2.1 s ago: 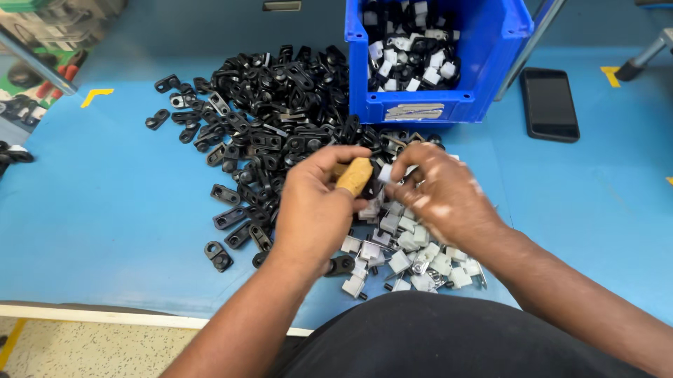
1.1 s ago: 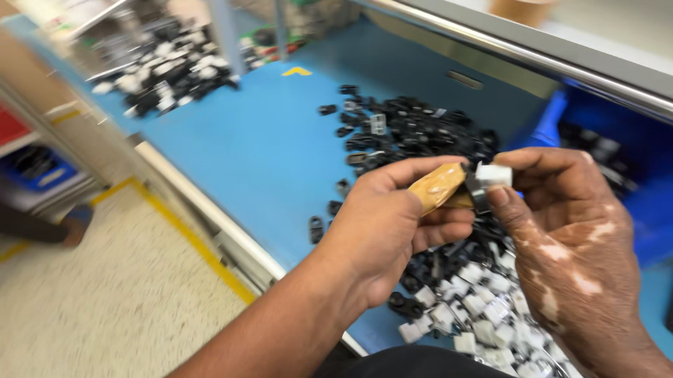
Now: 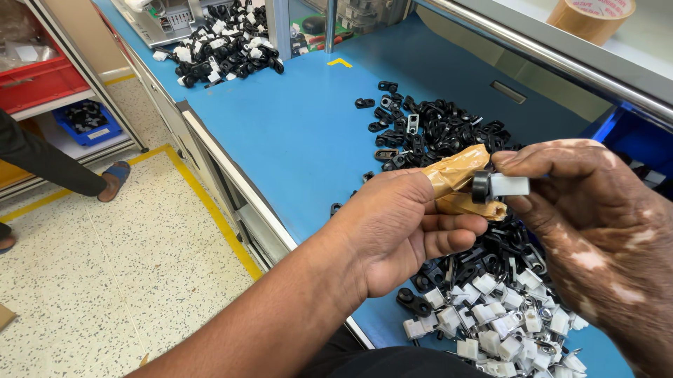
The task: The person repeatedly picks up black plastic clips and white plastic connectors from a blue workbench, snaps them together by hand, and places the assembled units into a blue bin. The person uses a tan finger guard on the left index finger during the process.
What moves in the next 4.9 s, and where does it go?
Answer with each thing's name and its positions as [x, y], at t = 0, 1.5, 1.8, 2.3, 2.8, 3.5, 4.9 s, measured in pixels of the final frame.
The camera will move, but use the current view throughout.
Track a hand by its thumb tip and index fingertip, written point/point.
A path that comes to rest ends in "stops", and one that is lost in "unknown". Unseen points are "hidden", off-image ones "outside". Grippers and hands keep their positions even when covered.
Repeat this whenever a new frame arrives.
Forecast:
black plastic clip: [481, 188] [471, 187] [472, 189] [471, 194] [473, 197] [473, 198] [595, 182]
white plastic connector: [509, 186] [500, 191] [501, 194] [501, 199] [503, 202] [502, 203] [610, 199]
left hand: [453, 175]/[478, 185] [443, 187]/[473, 195] [441, 195]/[473, 194] [441, 201]/[474, 200] [445, 201]/[477, 204] [449, 197]/[477, 201] [524, 216]/[552, 173]
right hand: [513, 202]/[519, 169] [509, 210]/[506, 177] [513, 211]/[509, 178] [510, 217]/[508, 188] [512, 221]/[510, 193] [510, 224]/[506, 195] [580, 220]/[631, 185]

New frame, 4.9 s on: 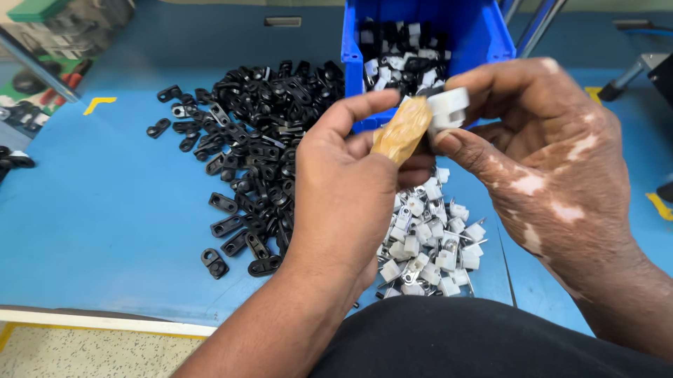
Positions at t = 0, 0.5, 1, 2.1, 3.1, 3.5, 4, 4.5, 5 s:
black plastic clip: [428, 98] [449, 119] [472, 143] outside outside [657, 150] [517, 101] [478, 87] hidden
white plastic connector: [448, 108] [485, 115] [530, 123] outside outside [654, 174] [520, 116] [477, 110] hidden
left hand: [395, 158]/[393, 106] [434, 146]/[429, 105] [457, 115]/[466, 100] outside outside [638, 137]/[644, 125] [463, 121]/[480, 109] [436, 118]/[459, 70] [359, 163]/[377, 148]
right hand: [438, 140]/[455, 88] [461, 134]/[505, 90] [494, 149]/[550, 111] outside outside [597, 183]/outside [489, 138]/[564, 83] [428, 125]/[490, 68] [457, 102]/[492, 47]

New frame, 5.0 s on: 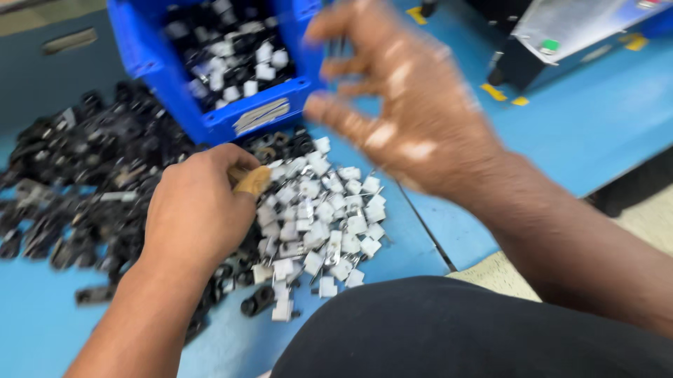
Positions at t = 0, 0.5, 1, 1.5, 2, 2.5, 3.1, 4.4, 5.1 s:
black plastic clip: hidden hidden hidden hidden hidden hidden [326, 180] [329, 146] [386, 192]
white plastic connector: hidden hidden hidden [397, 182] [396, 169] [415, 146] [383, 132] [391, 144] [396, 159]
left hand: [235, 205]/[247, 177] [264, 171]/[267, 149] [335, 175]/[342, 141] [242, 182]/[260, 146] [235, 173]/[256, 148] [194, 191]/[202, 156] [304, 161]/[300, 150] [323, 119]/[342, 145] [358, 191]/[374, 150]
right hand: [295, 122]/[301, 45] [364, 191]/[371, 149] [400, 142]/[387, 157] [390, 153]/[382, 166] [397, 150]/[382, 153] [410, 143]/[391, 128] [373, 147]/[374, 115] [393, 168]/[406, 118] [397, 175]/[395, 155]

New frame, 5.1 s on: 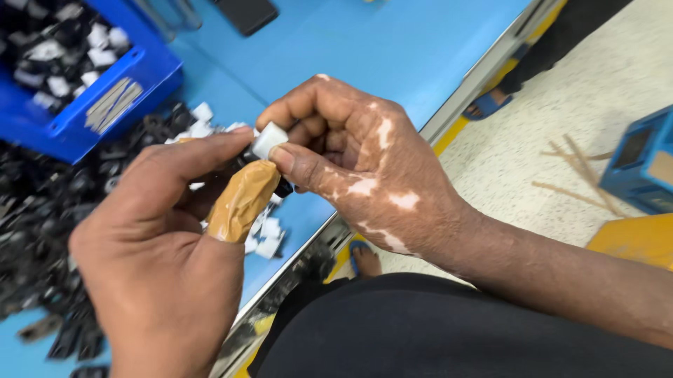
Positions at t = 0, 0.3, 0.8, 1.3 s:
black plastic clip: [276, 183] [241, 243] [131, 343] outside
white plastic connector: [269, 141] [234, 213] [130, 333] outside
left hand: [242, 194]/[236, 140] [215, 274]/[202, 210] [137, 358]/[135, 298] outside/[87, 364]
right hand: [274, 161]/[269, 135] [241, 234]/[233, 202] [124, 351]/[118, 314] outside/[92, 371]

